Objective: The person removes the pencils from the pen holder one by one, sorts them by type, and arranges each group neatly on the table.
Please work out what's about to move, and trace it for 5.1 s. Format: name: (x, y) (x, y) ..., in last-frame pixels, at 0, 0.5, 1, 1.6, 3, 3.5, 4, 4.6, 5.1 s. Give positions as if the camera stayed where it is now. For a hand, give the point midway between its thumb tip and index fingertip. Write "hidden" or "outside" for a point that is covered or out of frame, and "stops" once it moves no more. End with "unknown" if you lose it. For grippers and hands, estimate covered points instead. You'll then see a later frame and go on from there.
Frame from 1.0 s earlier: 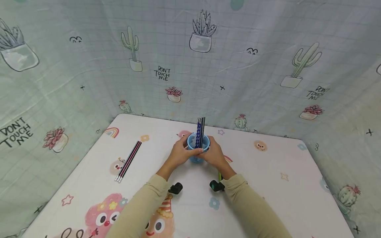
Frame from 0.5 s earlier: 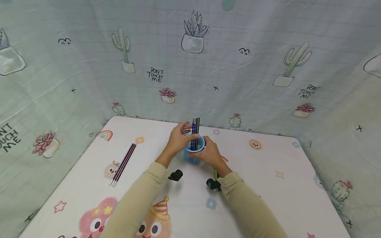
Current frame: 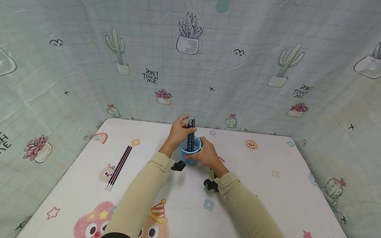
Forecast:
dark striped pencil with eraser: (192, 135) (191, 135) (191, 130) (169, 116) (128, 162) (125, 165) (123, 166) stops
left hand: (191, 122) (192, 125) (192, 112) (171, 95) (137, 145) (134, 149) (132, 150) stops

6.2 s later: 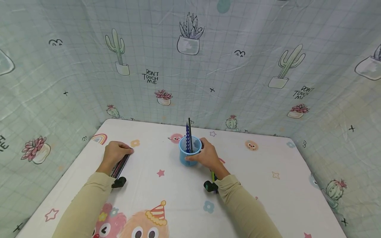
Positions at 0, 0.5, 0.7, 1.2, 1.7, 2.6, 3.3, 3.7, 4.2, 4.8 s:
blue patterned pencil: (188, 137) (188, 137) (188, 137) (188, 137) (188, 137) (184, 133) (193, 128) (211, 118) (221, 131) (223, 141)
left hand: (129, 150) (147, 142) (161, 141) (188, 143) stops
right hand: (190, 151) (189, 151) (189, 151) (190, 150) (196, 147) (181, 137) (191, 120) (211, 108) (220, 119) (221, 130)

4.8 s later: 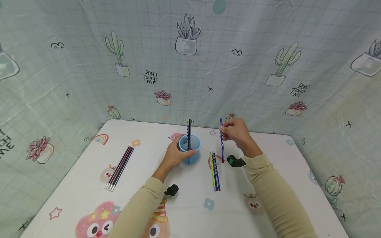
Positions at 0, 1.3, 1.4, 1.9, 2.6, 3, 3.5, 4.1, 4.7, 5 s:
blue patterned pencil: (222, 139) (222, 153) (222, 154) (221, 158) (221, 162) (221, 166) (219, 169) stops
right hand: (219, 128) (218, 142) (218, 143) (218, 147) (217, 152) (216, 156) (216, 159) (215, 161) (214, 157) (206, 151)

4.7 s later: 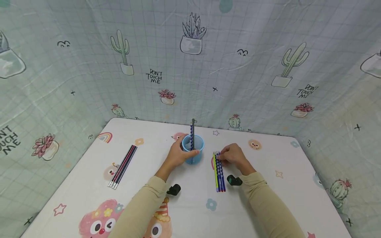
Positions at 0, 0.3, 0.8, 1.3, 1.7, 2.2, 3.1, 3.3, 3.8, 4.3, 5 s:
black striped pencil with eraser: (193, 134) (193, 134) (193, 134) (193, 134) (193, 134) (193, 132) (182, 114) (177, 118) (167, 123) (160, 130) (150, 137)
left hand: (192, 143) (193, 143) (193, 143) (193, 141) (192, 131) (194, 125) (182, 105) (177, 107) (169, 112) (163, 118) (154, 125)
right hand: (218, 157) (209, 151) (195, 147) stops

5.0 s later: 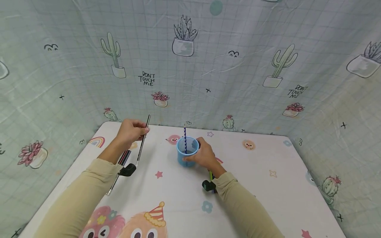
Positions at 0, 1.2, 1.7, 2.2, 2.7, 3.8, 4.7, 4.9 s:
black striped pencil with eraser: (143, 140) (131, 156) (126, 163) (123, 167) (122, 171) (120, 174) stops
left hand: (147, 128) (135, 145) (130, 151) (127, 156) (125, 160) (122, 165) (122, 164) (125, 161)

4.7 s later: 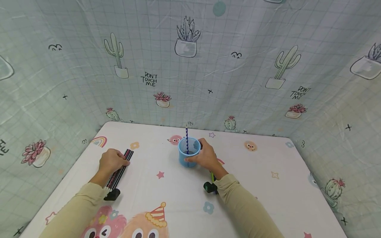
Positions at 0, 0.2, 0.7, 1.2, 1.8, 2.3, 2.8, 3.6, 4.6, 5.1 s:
blue patterned pencil: (187, 139) (187, 139) (187, 139) (187, 139) (187, 139) (187, 139) (187, 141) (192, 134) (214, 131) (222, 141)
left hand: (124, 163) (127, 161) (153, 148) (181, 145) (188, 146) stops
right hand: (189, 152) (189, 152) (189, 152) (189, 152) (191, 151) (191, 134) (184, 133) (191, 120) (213, 116) (219, 126)

